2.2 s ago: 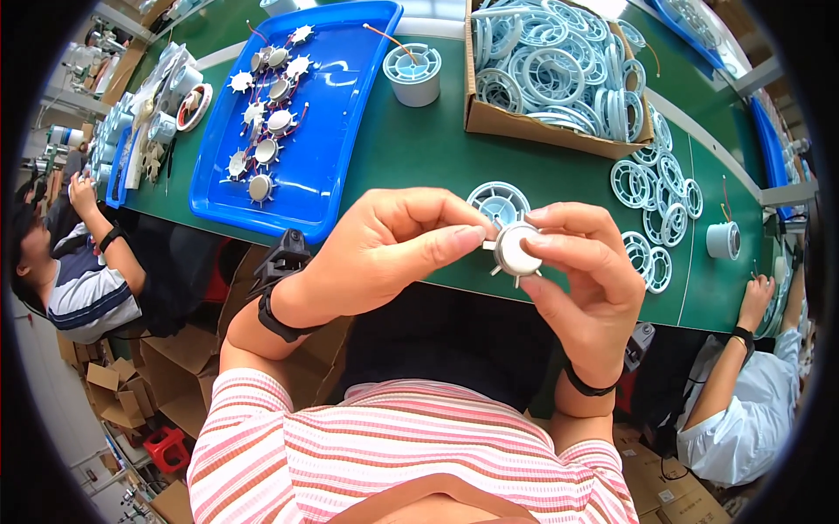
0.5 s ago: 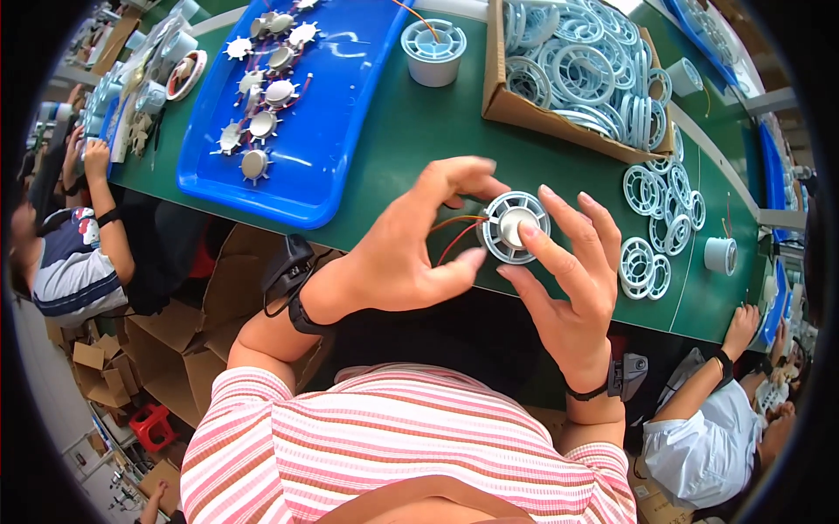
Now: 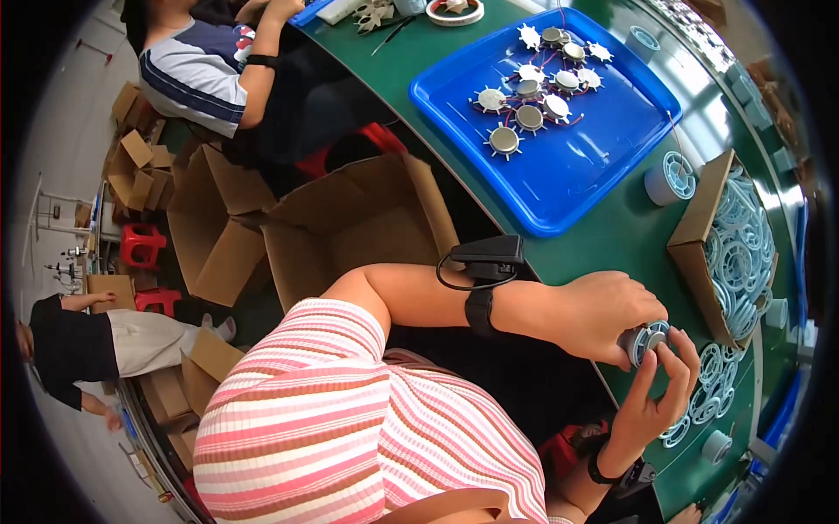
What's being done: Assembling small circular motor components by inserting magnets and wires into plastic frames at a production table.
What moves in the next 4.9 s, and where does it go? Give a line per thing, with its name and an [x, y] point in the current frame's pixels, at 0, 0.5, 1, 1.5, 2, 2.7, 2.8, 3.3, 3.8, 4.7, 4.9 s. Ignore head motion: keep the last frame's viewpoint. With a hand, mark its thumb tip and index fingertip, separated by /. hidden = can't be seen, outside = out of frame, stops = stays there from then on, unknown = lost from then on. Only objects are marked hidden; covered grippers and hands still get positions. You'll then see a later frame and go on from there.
light blue cylindrical housing: [645, 345] [645, 353] [639, 344] [748, 415] [741, 417] stops
light blue cylindrical housing: [776, 312] [776, 312] [776, 312] [776, 312] [776, 312] [684, 362] [629, 356] [621, 344] stops
round metal motor with wires: [654, 342] [651, 357] [636, 351] [752, 422] stops
left hand: [628, 363]/[651, 330] [627, 362]/[657, 333] [622, 355]/[668, 325] [621, 354]/[665, 333] [607, 344]/[629, 334] [631, 302]/[661, 261] [634, 301]/[661, 256] [634, 304]/[649, 305] [568, 161]/[575, 154] [547, 85]/[525, 69] [566, 106]/[541, 87]

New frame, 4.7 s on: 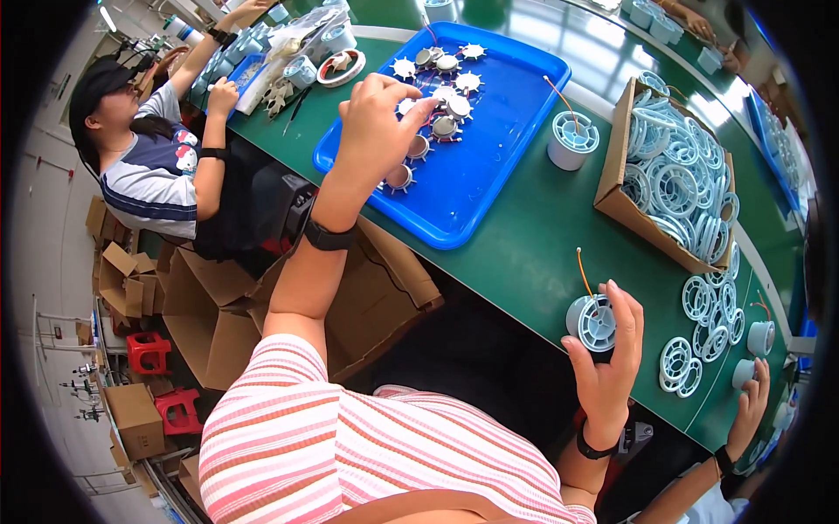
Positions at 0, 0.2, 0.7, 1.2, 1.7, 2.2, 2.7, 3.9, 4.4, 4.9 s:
light blue cylindrical housing: [593, 321] [591, 321] [591, 318] [598, 318] [598, 318] [598, 318] [595, 325] [597, 321] [599, 328] [758, 334]
round metal motor with wires: [458, 106] [458, 106] [454, 92] [587, 268] [598, 354] [611, 326] [597, 327] [600, 322] [598, 333] [764, 338]
left hand: [436, 108]/[415, 101] [463, 119]/[438, 110] [439, 78]/[442, 81] [537, 230]/[552, 235] [567, 346]/[590, 341] [579, 299]/[588, 299] [567, 305]/[567, 302] [573, 346]/[600, 304] [577, 343]/[612, 301] [574, 322]/[610, 286]
right hand: [567, 337]/[609, 285] [566, 336]/[607, 286] [568, 334]/[605, 283] [564, 348]/[623, 310] [572, 379]/[613, 353] [598, 351]/[623, 329] [588, 348]/[608, 326] [657, 270]/[670, 228] [613, 361]/[643, 297] [753, 328]/[777, 320]

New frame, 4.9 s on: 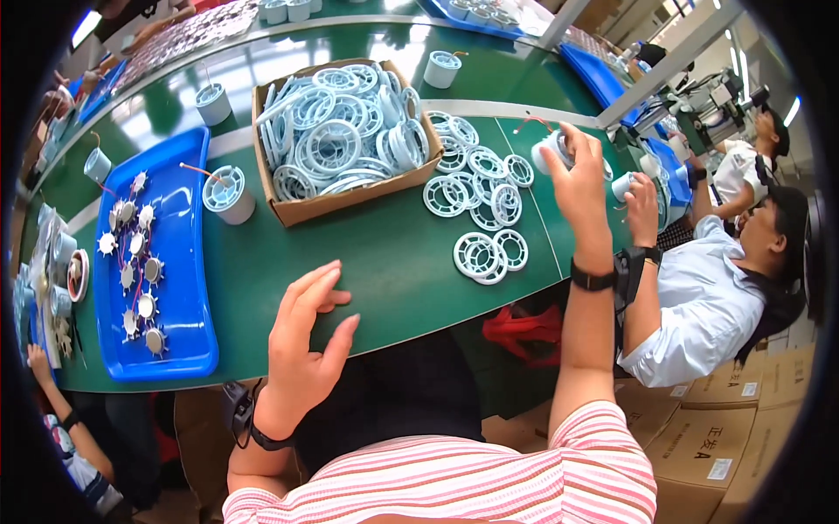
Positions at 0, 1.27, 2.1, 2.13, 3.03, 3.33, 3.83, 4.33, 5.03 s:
light blue cylindrical housing: [553, 152] [572, 160] stops
light blue cylindrical housing: [442, 68] [423, 155] [355, 311] [355, 308] [347, 310] stops
round metal motor with wires: [564, 148] [581, 155] stops
round metal motor with wires: [145, 216] [145, 216] [145, 216] [145, 216] [145, 216] [141, 207] [163, 264] [339, 318] [348, 314]
left hand: [351, 328]/[341, 280] [341, 338]/[347, 324] [301, 322]/[298, 307] [281, 321]/[277, 306] [153, 230]/[152, 229] [148, 215]/[151, 215] [172, 275]/[183, 268] [322, 324]/[325, 311] [320, 315]/[319, 309]
right hand: [542, 154]/[561, 126] [443, 190]/[432, 112] [350, 341]/[329, 272] [349, 334]/[337, 261] [343, 336]/[329, 273] [342, 336]/[328, 273] [353, 345]/[353, 270] [359, 347]/[345, 294] [384, 331]/[362, 304]

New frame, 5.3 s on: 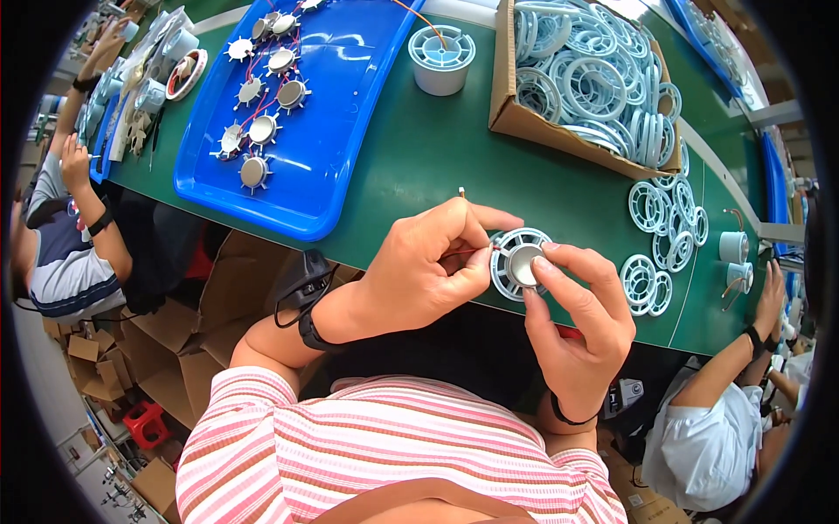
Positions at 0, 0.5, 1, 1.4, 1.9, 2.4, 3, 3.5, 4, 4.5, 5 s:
light blue cylindrical housing: [522, 263] [520, 263] [708, 271] [714, 289] stops
light blue cylindrical housing: outside outside outside outside outside [483, 137] [521, 261] [519, 254] [519, 246] stops
round metal motor with wires: [527, 265] [525, 265] [722, 278] [724, 292] stops
round metal motor with wires: [291, 93] [291, 93] [291, 93] [291, 93] [291, 93] [291, 93] [291, 93] [296, 93] [286, 75] [467, 280] [567, 292]
left hand: [484, 255]/[480, 252] [478, 254]/[478, 250] [448, 269]/[453, 249] [311, 78]/[307, 76] outside [490, 186]/[473, 72] [476, 274]/[496, 230] [312, 102]/[302, 79] [312, 90]/[306, 61] [453, 266]/[451, 158] [502, 299]/[549, 249]
right hand: [530, 299]/[535, 264] [503, 296]/[521, 265] [698, 274]/[726, 271] [723, 295]/[739, 290] [535, 261]/[533, 255] [518, 279]/[525, 272] [496, 267]/[505, 223] [495, 268]/[505, 225] [497, 267]/[509, 226] [462, 278]/[495, 237] [552, 294]/[572, 234]

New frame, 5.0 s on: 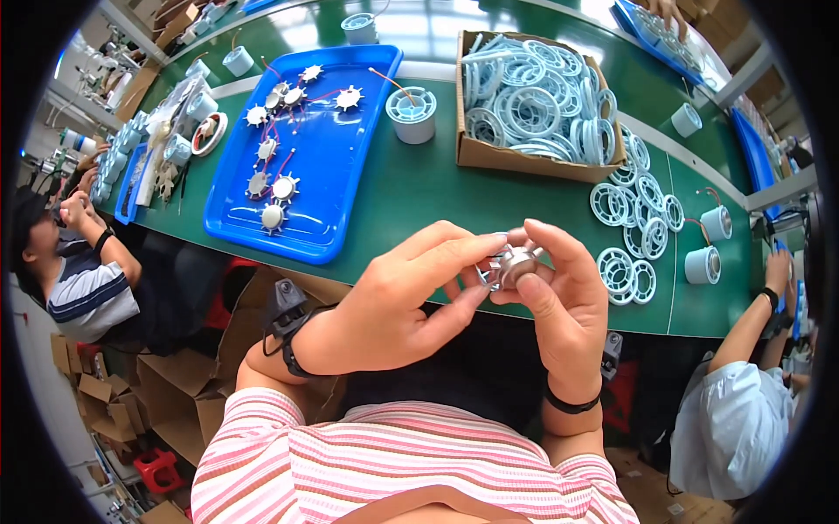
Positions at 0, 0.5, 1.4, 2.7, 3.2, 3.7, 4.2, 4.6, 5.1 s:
light blue cylindrical housing: [496, 269] [496, 269] [509, 278] [513, 274] [667, 213] [706, 229] stops
light blue cylindrical housing: [412, 114] [412, 114] [412, 114] [412, 114] [412, 114] [412, 114] [481, 281] [479, 282] [486, 288]
round metal motor with wires: [516, 266] [516, 285] [506, 271] [513, 274] [684, 216] [715, 227] stops
left hand: [476, 295]/[504, 242] [474, 291]/[493, 269] [469, 278]/[468, 276] [471, 276]/[474, 270] [428, 316]/[422, 297] [398, 132]/[410, 92] [446, 295]/[463, 250] [465, 247]/[470, 242] [450, 253]/[444, 244]
right hand: [518, 284]/[525, 230] [504, 319]/[522, 263] [527, 295]/[510, 269] [507, 279]/[494, 195] [651, 231]/[681, 189] [711, 214]/[725, 197] [471, 297]/[510, 222] [463, 307]/[487, 225] [469, 301]/[480, 253]

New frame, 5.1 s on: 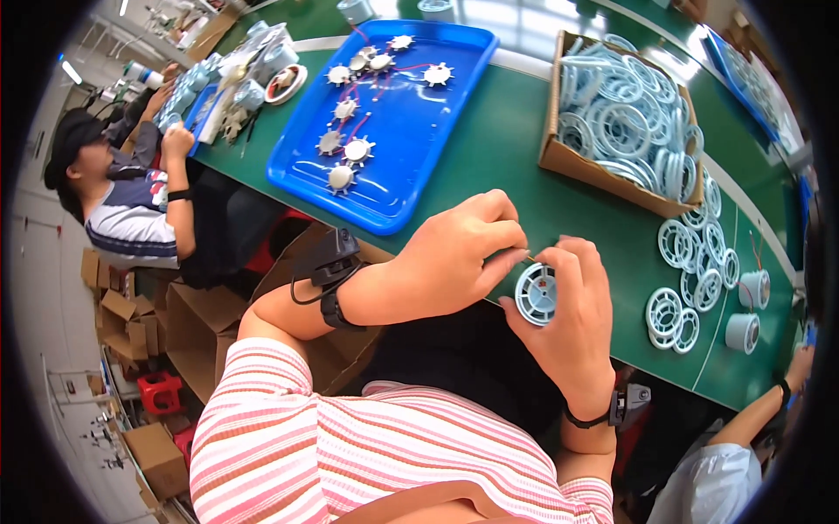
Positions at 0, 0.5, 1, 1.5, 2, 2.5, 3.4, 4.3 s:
light blue cylindrical housing: [540, 293] [553, 278] [552, 275] [552, 275] [552, 275] [552, 275] [556, 281] [562, 286]
round metal motor with wires: [357, 149] [358, 152] [419, 119] [568, 286] [575, 285] [579, 297] [563, 274] [562, 280]
left hand: [513, 249]/[510, 239] [363, 165]/[364, 139] [431, 153]/[406, 90] [511, 289]/[549, 255] [534, 281]/[553, 271] [536, 289]/[554, 278] [541, 253]/[535, 256] [534, 265]/[527, 266]
right hand: [519, 302]/[543, 257] [531, 294]/[553, 235] [512, 271]/[551, 205] [578, 298]/[582, 240] [565, 317]/[606, 273] [563, 323]/[596, 284] [561, 308]/[570, 278] [562, 312]/[568, 283]

